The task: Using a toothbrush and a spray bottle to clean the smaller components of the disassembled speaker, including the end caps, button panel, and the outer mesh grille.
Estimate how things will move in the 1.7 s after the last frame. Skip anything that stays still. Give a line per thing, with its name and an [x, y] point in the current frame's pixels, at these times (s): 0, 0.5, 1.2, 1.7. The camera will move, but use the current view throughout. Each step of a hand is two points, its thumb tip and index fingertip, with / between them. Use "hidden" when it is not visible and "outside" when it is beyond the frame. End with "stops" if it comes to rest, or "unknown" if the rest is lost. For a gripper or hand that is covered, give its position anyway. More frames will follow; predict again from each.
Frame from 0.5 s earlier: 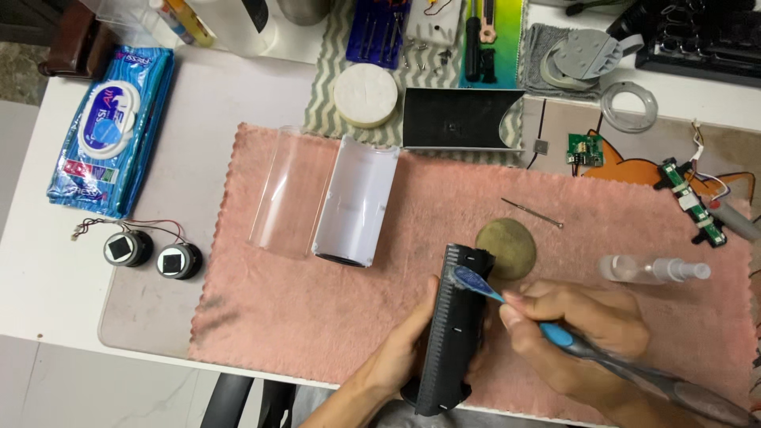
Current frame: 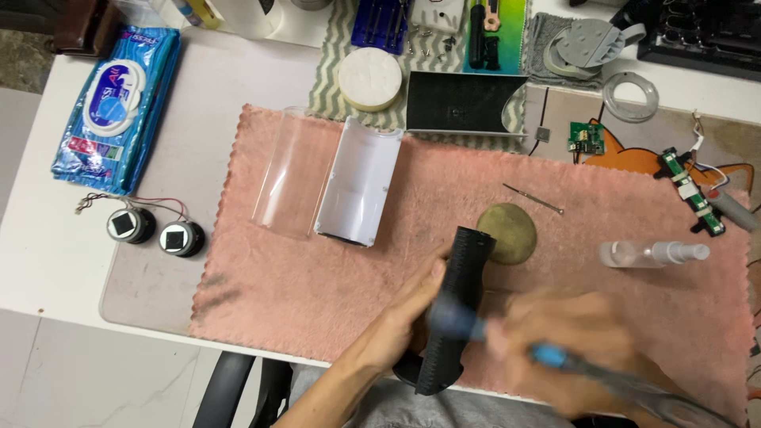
black plastic speaker body: [455, 309] [444, 304] [440, 269] [443, 273]
blue and gray toothbrush: [580, 366] [559, 382] outside [578, 387]
left hand: [440, 271]/[464, 246] [426, 266]/[458, 265] [409, 259]/[411, 221] [415, 262]/[405, 222]
right hand: [491, 325]/[510, 349] [468, 356]/[498, 375] [516, 356]/[522, 377] [504, 340]/[505, 354]

